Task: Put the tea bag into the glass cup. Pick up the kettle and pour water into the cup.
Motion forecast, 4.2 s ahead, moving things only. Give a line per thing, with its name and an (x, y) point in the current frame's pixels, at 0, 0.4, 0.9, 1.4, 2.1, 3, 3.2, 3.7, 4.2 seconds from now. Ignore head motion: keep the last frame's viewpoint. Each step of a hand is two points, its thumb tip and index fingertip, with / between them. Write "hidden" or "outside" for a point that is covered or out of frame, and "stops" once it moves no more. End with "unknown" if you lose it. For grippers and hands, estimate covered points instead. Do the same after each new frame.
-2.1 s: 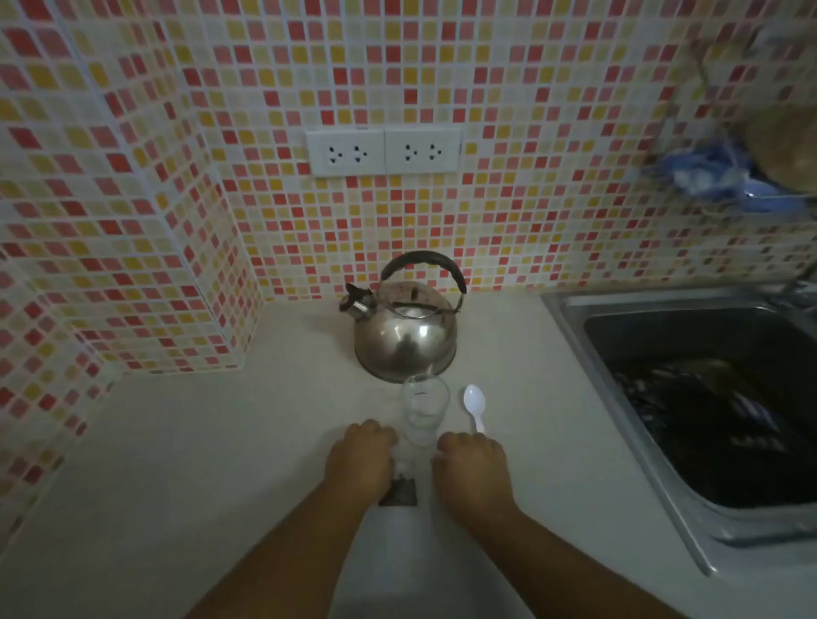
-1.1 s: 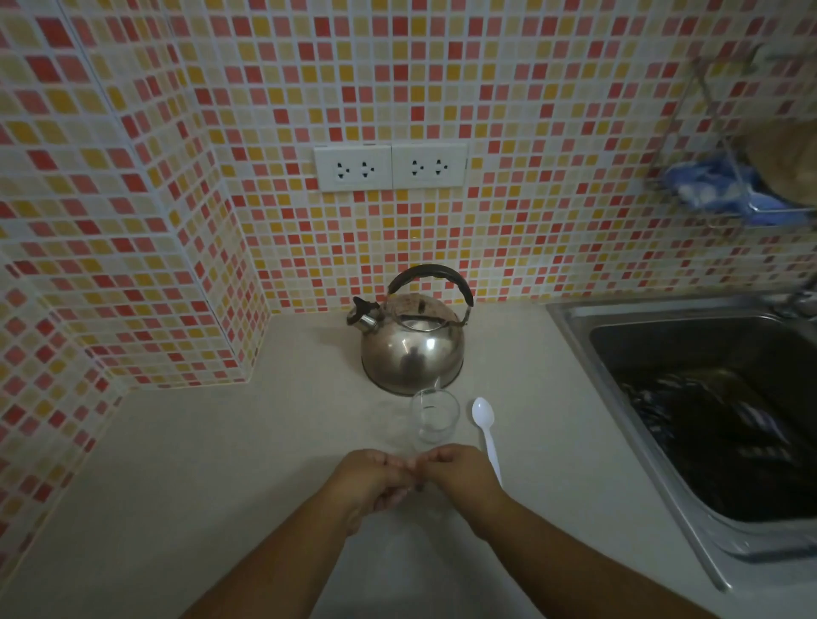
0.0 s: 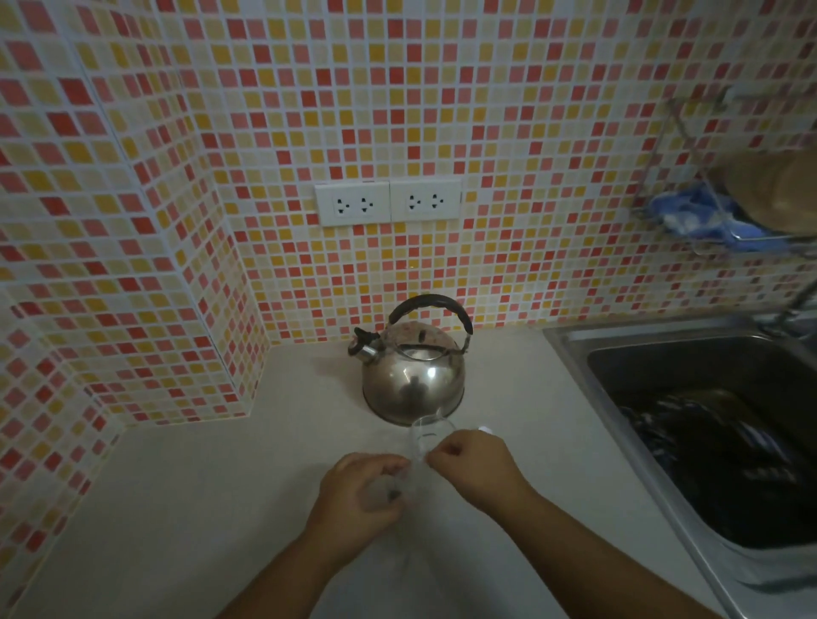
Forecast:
small clear tea sachet: (400, 480) (410, 430) (435, 438) (449, 431) (425, 396) (441, 535) stops
left hand: (403, 502)/(409, 462) (413, 442)/(414, 400) (410, 425)/(433, 411) (411, 440)/(428, 433) (439, 421)/(424, 375) (422, 509)/(423, 510) (426, 510)/(414, 498) (369, 329)/(361, 315) (368, 348)/(360, 334)
right hand: (430, 453)/(434, 462) (431, 461)/(444, 410) (437, 462)/(439, 423) (438, 460)/(441, 424) (446, 432)/(440, 383) (458, 497)/(457, 498) (452, 497)/(460, 497) (448, 320)/(456, 299) (431, 312)/(427, 294)

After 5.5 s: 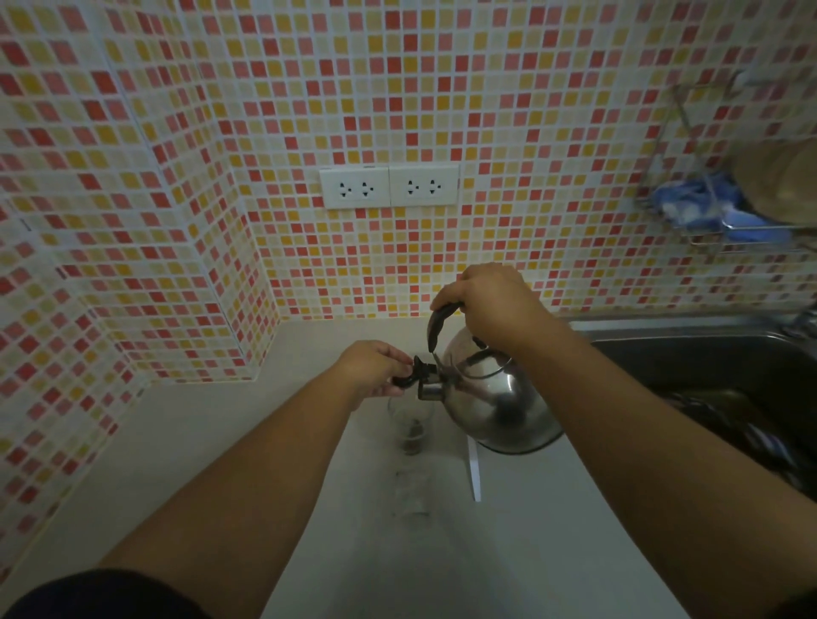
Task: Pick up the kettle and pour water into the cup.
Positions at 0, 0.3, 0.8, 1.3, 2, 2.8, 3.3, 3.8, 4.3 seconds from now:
steel kettle with black handle: (499, 393) (501, 396) (502, 393) (505, 389) (506, 385) (499, 362) (438, 330) (413, 349) (412, 350)
left hand: (410, 372)/(412, 365) (411, 373)/(412, 366) (412, 370)/(412, 364) (413, 367)/(414, 361) (413, 362)/(414, 355) (401, 326)/(408, 318) (398, 300)/(390, 288) (377, 332)/(370, 314) (383, 333)/(369, 311)
right hand: (468, 313)/(429, 297) (470, 311)/(430, 298) (470, 307)/(428, 296) (467, 301)/(427, 291) (471, 294)/(427, 286) (489, 256)/(459, 238) (455, 262)/(444, 246) (432, 294)/(422, 277) (425, 293)/(424, 271)

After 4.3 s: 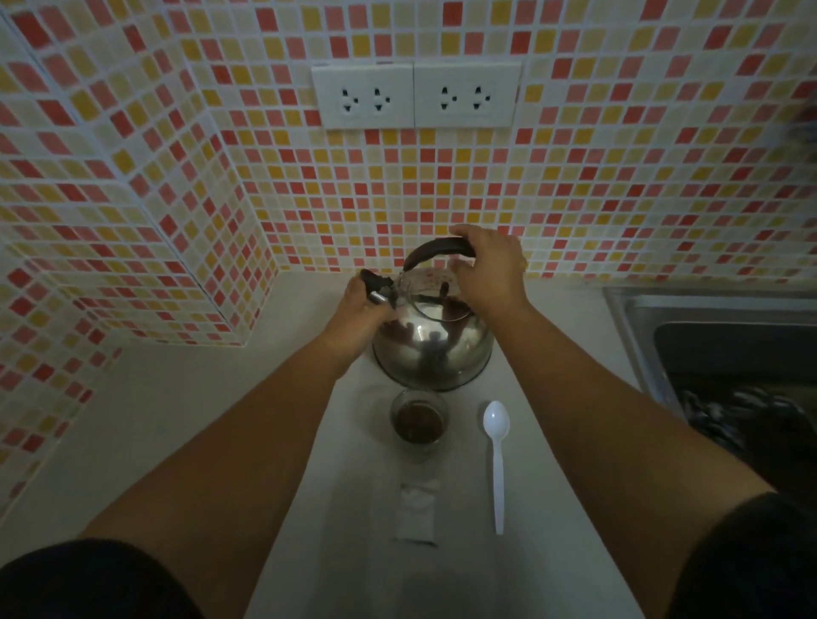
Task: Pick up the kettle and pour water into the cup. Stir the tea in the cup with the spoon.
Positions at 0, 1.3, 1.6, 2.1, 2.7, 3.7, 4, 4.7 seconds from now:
white plastic spoon: (498, 461) hidden (431, 391) (431, 393) (435, 392) (445, 388) stops
left hand: (395, 308)/(379, 275) (434, 449)/(416, 379) (434, 452)/(417, 384) (436, 457)/(418, 388) stops
right hand: (454, 259)/(455, 227) (452, 402)/(450, 380) (433, 401)/(414, 391) (425, 390)/(423, 390) (433, 383)/(430, 393) (442, 376)/(439, 387) (440, 383)/(437, 392) (451, 377)/(449, 382)

